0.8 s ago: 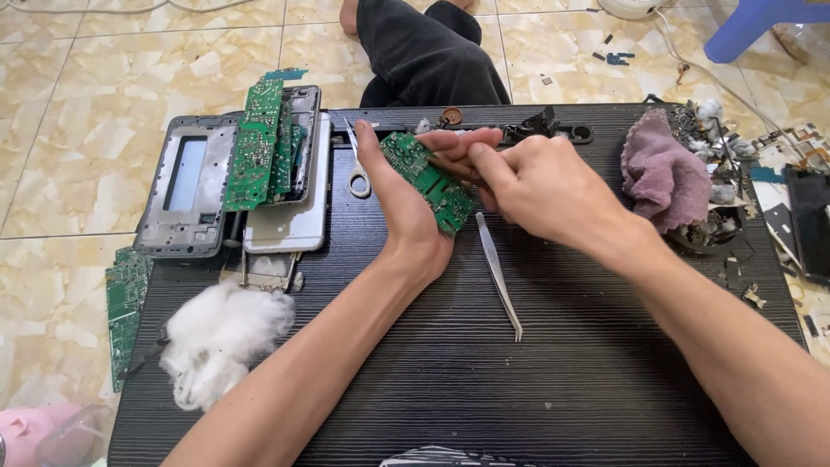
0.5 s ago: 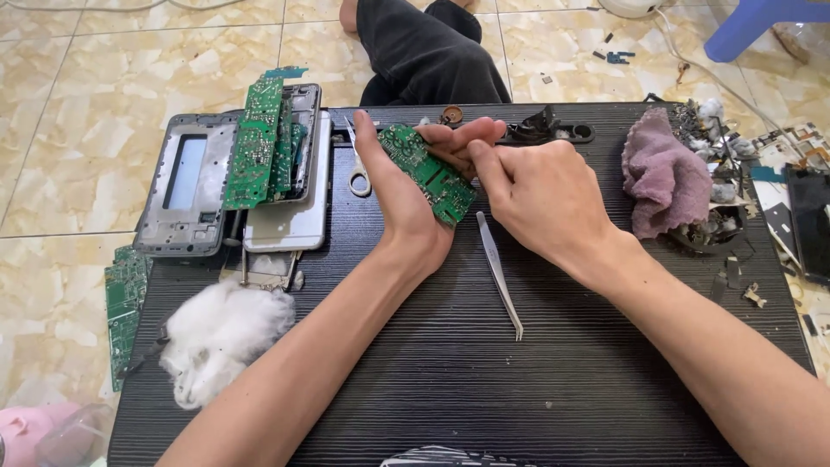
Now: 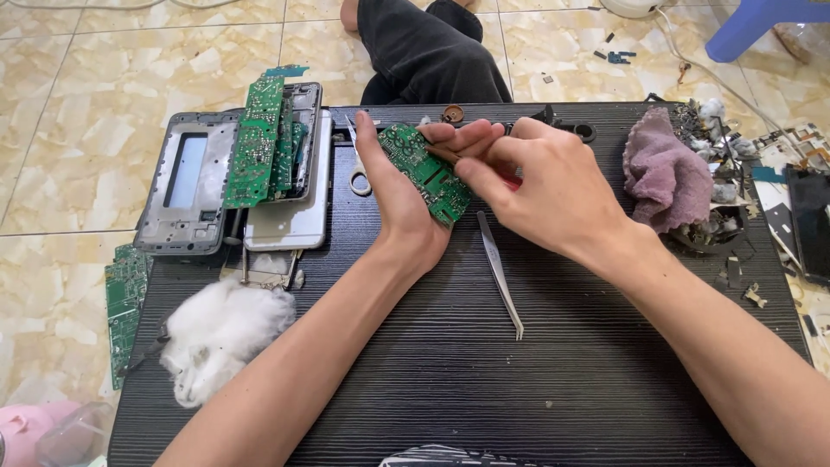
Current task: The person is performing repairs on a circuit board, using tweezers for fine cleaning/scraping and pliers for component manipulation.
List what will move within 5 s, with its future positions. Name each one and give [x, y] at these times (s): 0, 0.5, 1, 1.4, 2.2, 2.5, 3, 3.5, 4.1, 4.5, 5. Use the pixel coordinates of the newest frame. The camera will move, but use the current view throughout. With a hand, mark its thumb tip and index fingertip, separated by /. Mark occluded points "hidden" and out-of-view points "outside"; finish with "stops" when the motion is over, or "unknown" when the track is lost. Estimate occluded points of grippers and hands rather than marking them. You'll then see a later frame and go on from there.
left hand: [350, 118]/[443, 142] [352, 118]/[437, 136] [354, 116]/[443, 137] [354, 122]/[430, 146] [357, 122]/[440, 147] [357, 120]/[430, 150] [357, 114]/[448, 136] [355, 111]/[449, 123] [360, 116]/[439, 132] stops
right hand: [468, 168]/[489, 171] [470, 176]/[513, 190] [472, 177]/[499, 183] [466, 183]/[489, 186] [469, 167]/[504, 206] [465, 179]/[474, 182] [465, 165]/[511, 206] [462, 155]/[508, 203] [473, 163]/[502, 186] [471, 165]/[499, 189] [468, 169]/[481, 165]

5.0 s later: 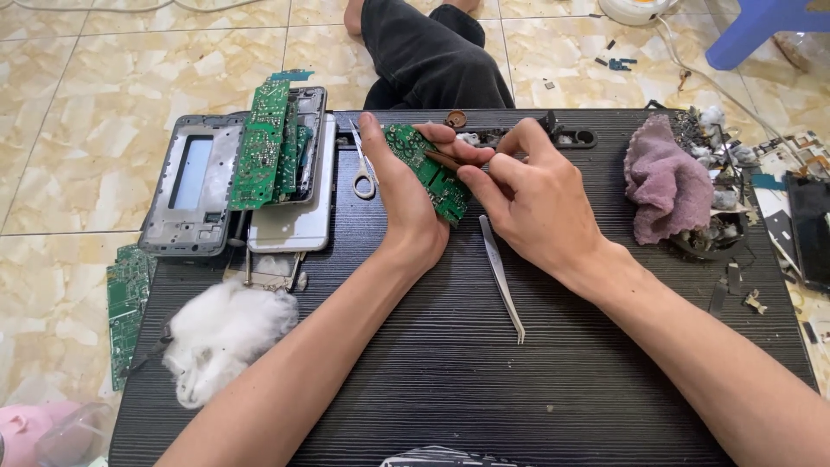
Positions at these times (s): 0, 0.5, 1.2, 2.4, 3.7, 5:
left hand: [356, 121]/[444, 137] [350, 124]/[444, 141] [347, 121]/[443, 143] [358, 117]/[436, 141] [364, 108]/[450, 130] [351, 99]/[441, 131]
right hand: [469, 172]/[482, 168] [471, 166]/[502, 214] [468, 166]/[491, 227] [471, 173]/[488, 189] [461, 158]/[511, 191] [451, 165]/[476, 175]

